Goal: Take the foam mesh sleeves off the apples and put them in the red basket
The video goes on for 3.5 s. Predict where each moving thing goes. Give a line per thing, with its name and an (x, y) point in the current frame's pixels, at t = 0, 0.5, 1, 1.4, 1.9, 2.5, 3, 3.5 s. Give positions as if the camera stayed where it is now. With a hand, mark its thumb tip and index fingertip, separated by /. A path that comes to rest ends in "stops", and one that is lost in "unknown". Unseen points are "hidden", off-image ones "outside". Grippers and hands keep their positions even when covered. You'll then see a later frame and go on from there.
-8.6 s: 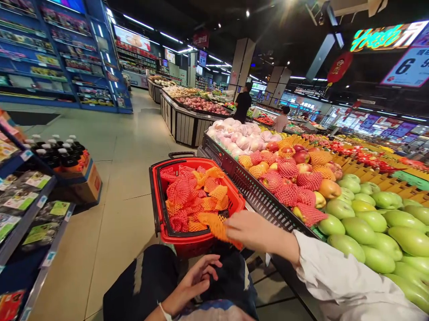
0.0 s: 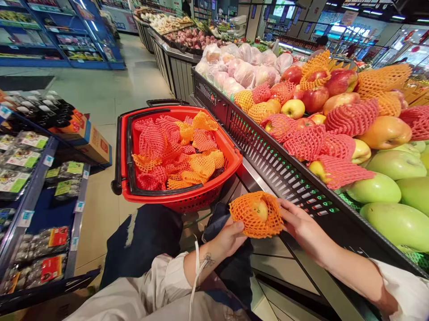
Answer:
orange foam mesh sleeve: (255, 215) (253, 209) (252, 220) (250, 218) (250, 226) (251, 224) (261, 228) (268, 217)
red-yellow apple: (258, 213) (254, 208) (255, 219) (256, 218) (260, 229) (259, 224) (263, 229) (270, 219)
left hand: (243, 224)/(258, 204) (251, 230)/(254, 200) unknown
right hand: (272, 204)/(266, 205) (267, 219)/(266, 213) (266, 231)/(268, 224) (282, 210)/(277, 206) (270, 243)/(257, 215) (266, 242)/(268, 197) (265, 248)/(256, 211) (262, 227)/(269, 205)

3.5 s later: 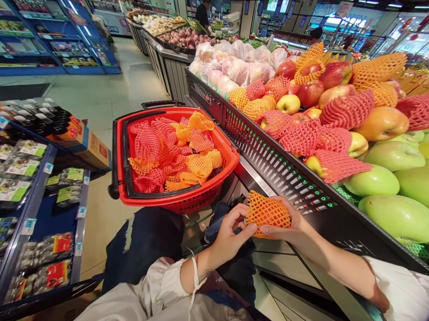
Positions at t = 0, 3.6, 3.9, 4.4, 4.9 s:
orange foam mesh sleeve: (267, 215) hidden (302, 105) stops
red-yellow apple: (268, 217) hidden (303, 108) stops
large red-yellow apple: hidden (300, 82) (285, 71) (288, 78) (329, 87)
left hand: (256, 224)/(252, 221) (305, 99)/(301, 71) (295, 73)/(284, 69) (298, 72)/(284, 76) (346, 80)/(328, 79)

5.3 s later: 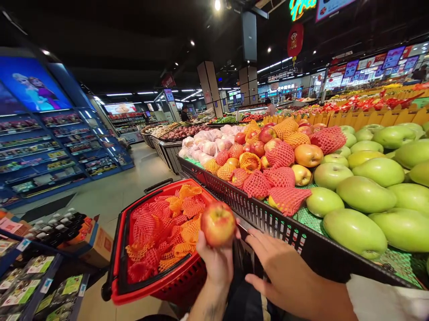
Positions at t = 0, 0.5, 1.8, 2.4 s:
large red-yellow apple: (219, 225) (256, 262) (264, 273) (264, 274)
orange foam mesh sleeve: (191, 230) (191, 230) (197, 216) (257, 275)
left hand: (201, 221)/(224, 209) (232, 257)/(269, 248) (203, 224)/(199, 229) (247, 262)/(253, 247)
right hand: (250, 273)/(244, 241) (246, 288)/(250, 233) (261, 293)/(253, 247) (257, 289)/(253, 250)

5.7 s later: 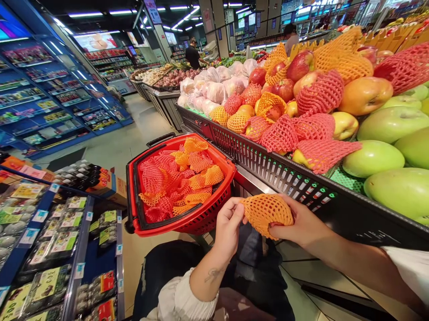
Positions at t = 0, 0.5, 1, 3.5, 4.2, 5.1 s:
large red-yellow apple: (271, 215) (275, 207) (272, 216) (258, 210) (255, 208) (262, 212)
orange foam mesh sleeve: (267, 214) (273, 206) (269, 216) (265, 210) (261, 208) (274, 215)
left hand: (244, 202)/(248, 206) (246, 209)/(254, 212) (245, 210)/(246, 212) (279, 231)/(253, 192) (239, 202)/(248, 192) (275, 228)/(263, 194)

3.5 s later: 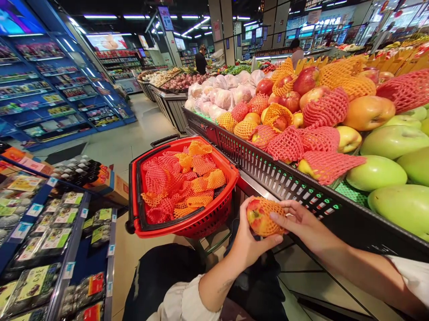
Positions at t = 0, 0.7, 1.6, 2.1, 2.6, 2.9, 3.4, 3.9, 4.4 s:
large red-yellow apple: (263, 217) (259, 215) (266, 220) (235, 134) (306, 85) (293, 104) (294, 102) (293, 118) (293, 118)
orange foam mesh sleeve: (269, 218) (265, 216) (278, 223) (240, 134) (314, 84) (297, 104) (298, 101) (294, 121) (294, 121)
left hand: (283, 240)/(257, 198) (244, 208)/(251, 198) (280, 236)/(268, 201) (228, 128)/(231, 129) (312, 102)/(298, 61) (294, 122)/(286, 97) (299, 116)/(291, 93) (290, 114)/(281, 127) (259, 111)/(247, 109)
right hand: (269, 215)/(270, 212) (276, 205)/(278, 204) (265, 247)/(265, 202) unknown

